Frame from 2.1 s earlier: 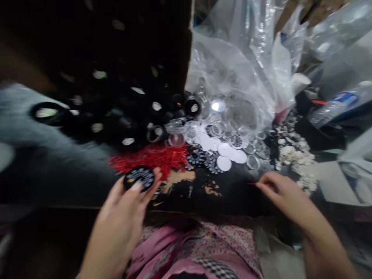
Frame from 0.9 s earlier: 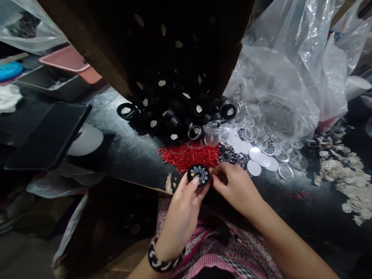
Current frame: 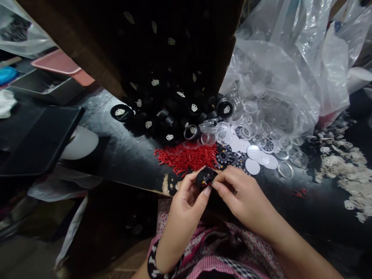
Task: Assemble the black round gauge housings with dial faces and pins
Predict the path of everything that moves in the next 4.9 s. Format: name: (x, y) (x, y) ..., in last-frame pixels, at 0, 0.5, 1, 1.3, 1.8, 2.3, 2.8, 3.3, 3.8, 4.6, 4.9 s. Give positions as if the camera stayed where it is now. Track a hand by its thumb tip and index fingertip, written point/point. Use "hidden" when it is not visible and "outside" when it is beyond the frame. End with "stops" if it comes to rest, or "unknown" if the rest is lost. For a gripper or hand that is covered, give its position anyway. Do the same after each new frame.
black round gauge housing with dial: (205, 177) (207, 184) (210, 180) (213, 178) (218, 176) (218, 184) (168, 214) hidden hidden hidden hidden
black round gauge housing: hidden hidden hidden hidden hidden hidden hidden (163, 139) (199, 186) (195, 181) (199, 176)
black printed dial face: hidden hidden hidden hidden hidden hidden hidden hidden hidden (232, 154) (228, 173)
red needle pin: (210, 184) (209, 190) (213, 183) (215, 179) (218, 176) hidden hidden hidden hidden hidden hidden
clear plastic lens cover: hidden hidden hidden (251, 131) (228, 154) (217, 182) (168, 216) hidden hidden hidden hidden
left hand: (209, 184)/(207, 174) (210, 190)/(209, 175) (206, 183)/(207, 173) (207, 180)/(207, 169) (208, 174)/(217, 171) (220, 184)/(219, 169) (170, 212)/(169, 197) (176, 138)/(162, 126) (202, 186)/(200, 175) (184, 174)/(196, 168) (192, 172)/(201, 165)
right hand: (216, 183)/(217, 191) (217, 190)/(223, 199) (218, 183)/(217, 187) (247, 140)/(247, 126) (233, 153)/(229, 151) (225, 165)/(222, 174) (215, 170)/(210, 177) (219, 172)/(215, 180) (215, 169)/(217, 162) (239, 155)/(232, 157) (233, 172)/(217, 164)

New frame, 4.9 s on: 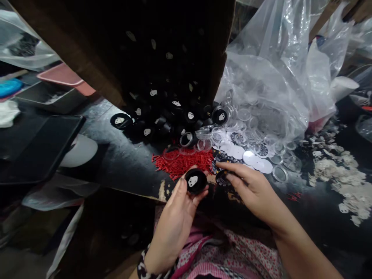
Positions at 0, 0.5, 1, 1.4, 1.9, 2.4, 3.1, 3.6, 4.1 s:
black round gauge housing: (195, 181) (210, 188) (196, 202) (190, 196) (191, 187) (203, 183) (204, 194) (209, 187) (211, 185)
black printed dial face: (222, 177) (212, 188) (197, 204) (191, 196) (191, 188) (204, 183) (207, 186) (210, 188) (213, 185)
red needle pin: hidden hidden hidden hidden (208, 184) (207, 188) (209, 190) (211, 191) (213, 187)
left hand: (188, 178)/(197, 170) (207, 189)/(209, 175) (200, 206)/(199, 191) (192, 196)/(190, 186) (193, 188)/(198, 180) (204, 186)/(202, 175) (206, 199)/(206, 183) (210, 191)/(211, 177) (207, 187)/(208, 175)
right hand: (227, 177)/(212, 169) (219, 182)/(218, 180) (225, 197)/(217, 193) (215, 186)/(215, 186) (213, 189)/(212, 189) (214, 188)/(212, 194) (217, 197)/(219, 209) (219, 190)/(214, 192) (227, 169)/(226, 171)

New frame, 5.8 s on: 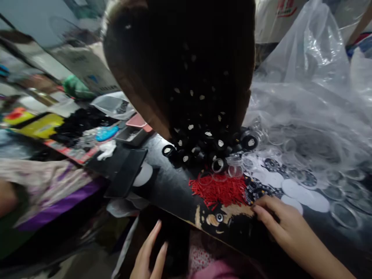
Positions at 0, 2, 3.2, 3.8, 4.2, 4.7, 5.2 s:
black round gauge housing: hidden (177, 172) (167, 172) (215, 216) (229, 224) (232, 224) (230, 218)
left hand: (165, 231)/(163, 212) (182, 175)/(169, 162) (172, 175)/(167, 164) (211, 224)/(201, 198) (220, 217)/(227, 212) (222, 216)/(227, 208) (218, 209)/(231, 205)
right hand: (260, 203)/(257, 213) (271, 184)/(268, 167) (282, 220)/(273, 211) (243, 232)/(232, 212) (268, 222)/(259, 212) (267, 202)/(264, 186) (283, 195)/(276, 194)

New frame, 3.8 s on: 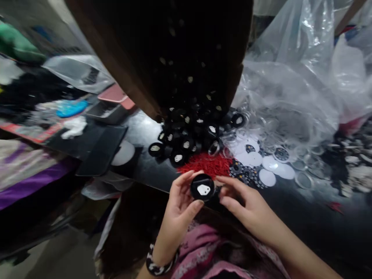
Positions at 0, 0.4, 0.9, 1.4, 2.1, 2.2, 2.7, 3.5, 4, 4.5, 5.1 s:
black round gauge housing: (202, 188) (214, 195) (218, 194) (216, 191) (235, 192) (235, 192) (215, 194) (213, 185) (227, 184) (232, 189) (236, 186)
black printed dial face: hidden hidden (252, 171) (254, 167) (239, 192) (239, 193) (216, 194) (213, 186) (229, 186) (234, 192) (238, 188)
red needle pin: hidden hidden hidden hidden hidden hidden hidden (230, 184) (233, 191) (235, 195) (236, 190)
left hand: (198, 194)/(189, 173) (207, 189)/(213, 186) (209, 188)/(214, 183) (206, 183)/(217, 180) (232, 194)/(232, 182) (236, 196)/(234, 183) (217, 195)/(215, 186) (216, 186)/(212, 173) (231, 191)/(229, 182) (232, 193)/(231, 183) (237, 192)/(233, 181)
right hand: (227, 198)/(219, 183) (249, 191)/(242, 184) (249, 177)/(247, 164) (263, 169)/(257, 169) (241, 187)/(246, 188) (240, 188)/(246, 187) (234, 179)/(234, 180) (235, 188)/(233, 190) (239, 190)/(239, 197) (239, 196)/(245, 205) (245, 186)/(246, 188)

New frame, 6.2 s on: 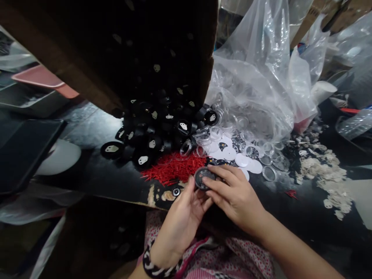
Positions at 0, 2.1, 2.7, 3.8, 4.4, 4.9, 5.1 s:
black round gauge housing: (112, 150) (152, 183) (196, 193) (206, 202) (182, 188) (192, 183) (194, 183)
black printed dial face: hidden (228, 166) (230, 167) (207, 202) (181, 188) (193, 184) (196, 185)
red needle pin: hidden hidden hidden hidden (197, 182) (195, 190) (198, 189)
left hand: (197, 176)/(206, 175) (152, 180)/(151, 175) (184, 183)/(200, 180) (209, 205)/(209, 189) (179, 186)/(183, 179) (191, 186)/(189, 174) (198, 190)/(197, 177)
right hand: (213, 186)/(204, 181) (227, 174)/(229, 161) (237, 168)/(229, 167) (216, 197)/(207, 190) (197, 181)/(200, 182) (203, 189)/(200, 194) (205, 188)/(204, 194)

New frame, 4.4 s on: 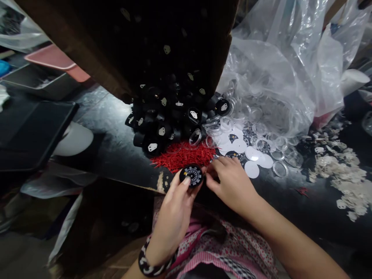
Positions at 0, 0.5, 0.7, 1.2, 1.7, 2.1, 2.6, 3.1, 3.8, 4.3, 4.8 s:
black round gauge housing: (191, 177) (201, 173) (203, 173) (207, 181) (208, 179) (211, 178) (214, 175) (219, 176) (220, 185) hidden hidden
black round gauge housing: (152, 147) (152, 147) (152, 147) (152, 147) (152, 147) (152, 147) (152, 147) (152, 147) (152, 147) (152, 147) (136, 149)
black printed dial face: (191, 177) (202, 174) (205, 175) (207, 177) (210, 180) (212, 178) (215, 176) (219, 176) hidden hidden hidden
red needle pin: (205, 172) (205, 180) (208, 180) (210, 182) (211, 184) (214, 180) (216, 177) hidden hidden hidden hidden
clear plastic lens cover: hidden hidden hidden hidden hidden hidden (256, 143) (220, 170) (220, 183) hidden hidden
left hand: (188, 175)/(192, 168) (200, 176)/(198, 164) (208, 180)/(207, 168) (209, 187)/(208, 174) (209, 184)/(209, 170) (206, 179)/(211, 172) (210, 179)/(209, 166) (214, 171)/(220, 167) (226, 186)/(225, 173) (136, 204)/(132, 189) (145, 150)/(137, 141)
right hand: (205, 172)/(209, 172) (213, 179)/(210, 185) (214, 178)/(214, 184) (218, 185)/(222, 196) (218, 187)/(220, 194) (218, 179)/(215, 182) (255, 143)/(258, 139) (232, 174)/(219, 162) (229, 161)/(226, 175) (216, 174)/(215, 184) (222, 181)/(219, 181)

